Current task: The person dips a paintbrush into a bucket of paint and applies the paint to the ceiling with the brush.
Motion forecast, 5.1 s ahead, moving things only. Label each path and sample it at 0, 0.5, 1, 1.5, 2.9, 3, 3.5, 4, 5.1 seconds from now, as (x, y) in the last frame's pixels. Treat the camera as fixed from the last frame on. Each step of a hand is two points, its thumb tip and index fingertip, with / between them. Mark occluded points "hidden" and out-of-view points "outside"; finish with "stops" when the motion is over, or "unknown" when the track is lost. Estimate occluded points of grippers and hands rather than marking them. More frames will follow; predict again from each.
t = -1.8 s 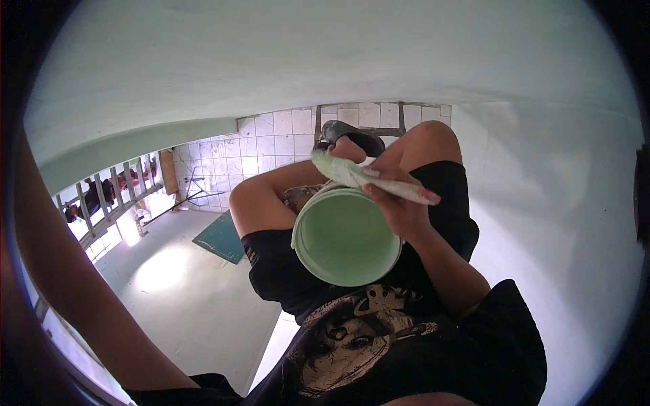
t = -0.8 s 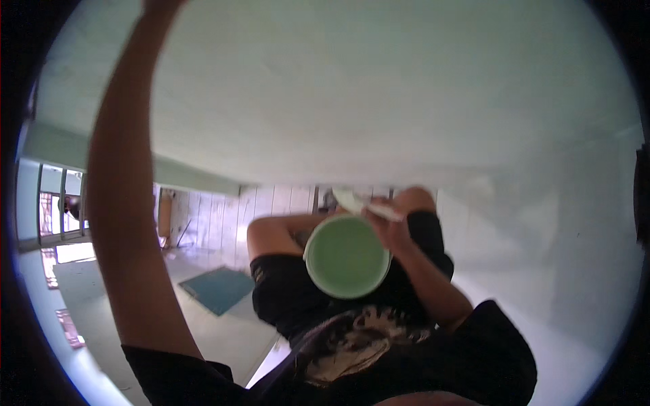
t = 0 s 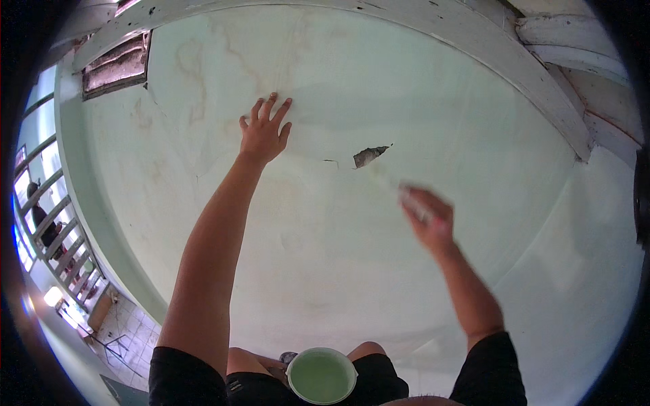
paintbrush with red-tipped handle: (398, 191) (385, 66) (392, 56) (360, 135) (356, 202) (356, 198) (375, 215) (346, 260) (357, 224)
right hand: (402, 204)/(405, 194) (389, 86)/(379, 69) (388, 65)/(387, 54) (370, 146)/(358, 134) (361, 215)/(358, 208) (360, 212)/(358, 204) (381, 221)/(373, 208) (353, 268)/(346, 260) (361, 240)/(353, 226)

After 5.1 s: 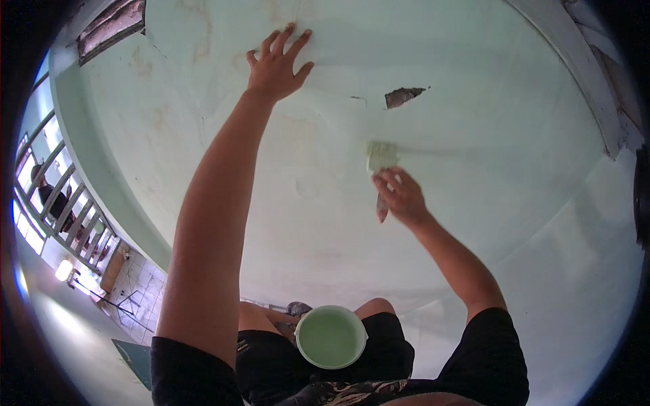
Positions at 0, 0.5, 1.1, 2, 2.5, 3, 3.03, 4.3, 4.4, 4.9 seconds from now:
paintbrush with red-tipped handle: (382, 175) (395, 189) outside outside (383, 166) (365, 193) (363, 196) (376, 204) (374, 232) (379, 172)
right hand: (384, 192)/(378, 177) (398, 196)/(395, 187) outside outside (388, 181)/(375, 164) (364, 210)/(360, 196) (362, 214)/(358, 200) (374, 213)/(375, 204) (373, 235)/(372, 229) (375, 193)/(374, 177)

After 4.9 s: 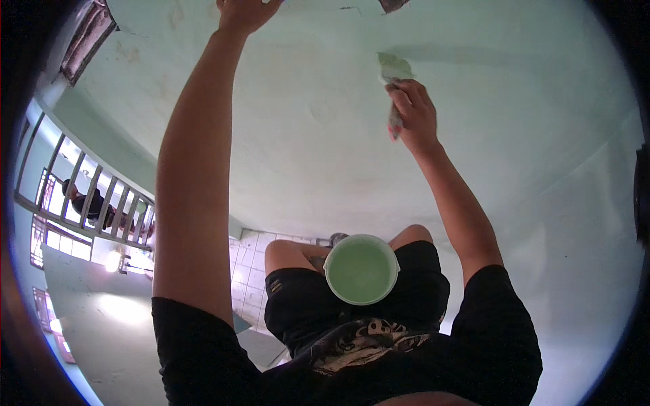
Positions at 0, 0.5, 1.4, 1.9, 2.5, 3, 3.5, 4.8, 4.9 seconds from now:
paintbrush with red-tipped handle: (395, 87) (386, 210) (379, 223) (379, 224) (386, 219) (396, 217) (413, 229) (357, 269) (357, 268)
left hand: outside outside (332, 227)/(336, 236) (337, 229)/(338, 234) (348, 228)/(346, 236) (340, 260)/(344, 237) (344, 245)/(345, 238) (343, 232)/(346, 241) (343, 231)/(345, 240)
right hand: (395, 110)/(389, 93) (383, 217)/(384, 209) (376, 223)/(380, 219) (376, 225)/(380, 221) (384, 220)/(388, 215) (394, 218)/(398, 214) (422, 229)/(421, 224) (359, 274)/(358, 267) (359, 273)/(359, 267)

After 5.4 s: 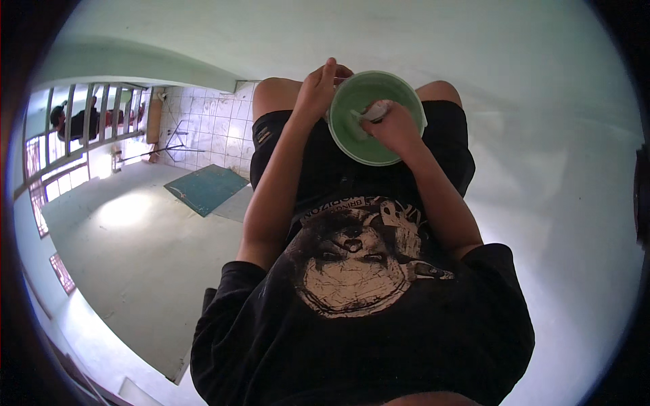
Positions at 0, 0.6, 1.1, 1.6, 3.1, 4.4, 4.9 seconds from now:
paintbrush with red-tipped handle: (368, 117) (359, 120) (362, 122) (382, 109) (422, 104) (433, 100) outside
left hand: (331, 59)/(350, 74) (325, 72)/(346, 81) (327, 73)/(345, 83) (344, 78)/(343, 71) (364, 55)/(351, 71) unknown
right hand: (364, 121)/(370, 114) (356, 126)/(361, 118) (358, 127)/(361, 119) (374, 114)/(386, 98) (432, 103)/(436, 96) (448, 96)/(443, 91) outside

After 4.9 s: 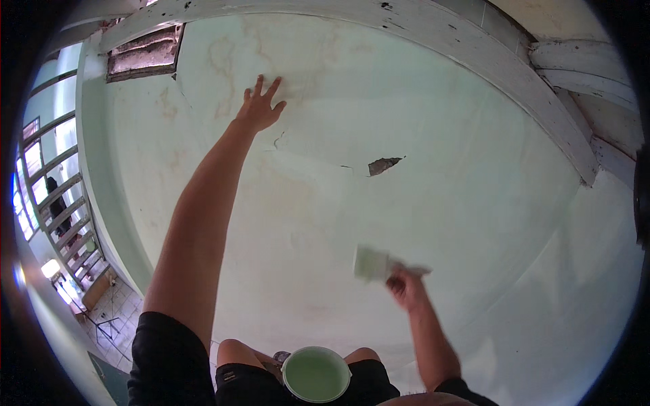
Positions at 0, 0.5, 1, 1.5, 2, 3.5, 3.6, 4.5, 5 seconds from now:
paintbrush with red-tipped handle: (386, 267) (372, 66) (355, 96) (376, 54) (368, 79) (326, 200) (325, 205) (304, 225) (339, 162)
left hand: (288, 102)/(280, 76) (296, 102)/(281, 78) stops
right hand: (397, 269)/(395, 264) (379, 86)/(369, 60) (357, 112)/(351, 90) (378, 70)/(370, 51) (367, 98)/(359, 81) (327, 216)/(325, 201) (329, 209)/(328, 204) (319, 233)/(319, 224) (338, 178)/(334, 165)

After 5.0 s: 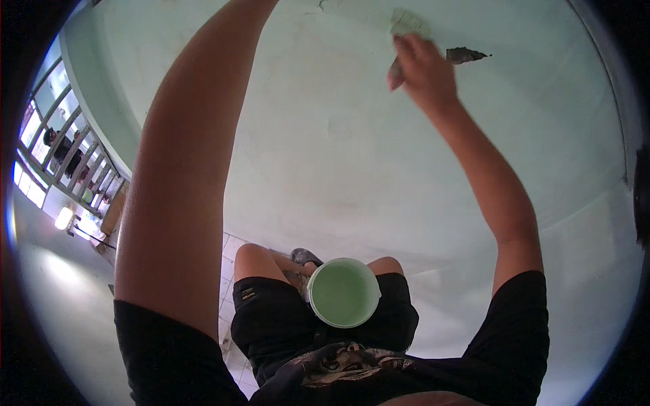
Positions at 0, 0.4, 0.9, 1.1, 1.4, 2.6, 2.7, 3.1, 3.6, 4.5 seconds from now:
paintbrush with red-tipped handle: (404, 43) (355, 154) (395, 69) (361, 142) (364, 140) (377, 131) (365, 153) (381, 137) (356, 184) (354, 178)
left hand: outside outside outside (308, 78)/(307, 49) (307, 87)/(312, 59) (296, 84)/(313, 54) (294, 85)/(312, 55) (290, 88)/(310, 57) stops
right hand: (400, 62)/(398, 45) (352, 161)/(358, 152) (390, 94)/(392, 77) (356, 160)/(356, 148) (361, 151)/(362, 141) (369, 147)/(368, 130) (361, 170)/(359, 154) (377, 152)/(377, 133) (355, 200)/(353, 181) (353, 189)/(352, 172)

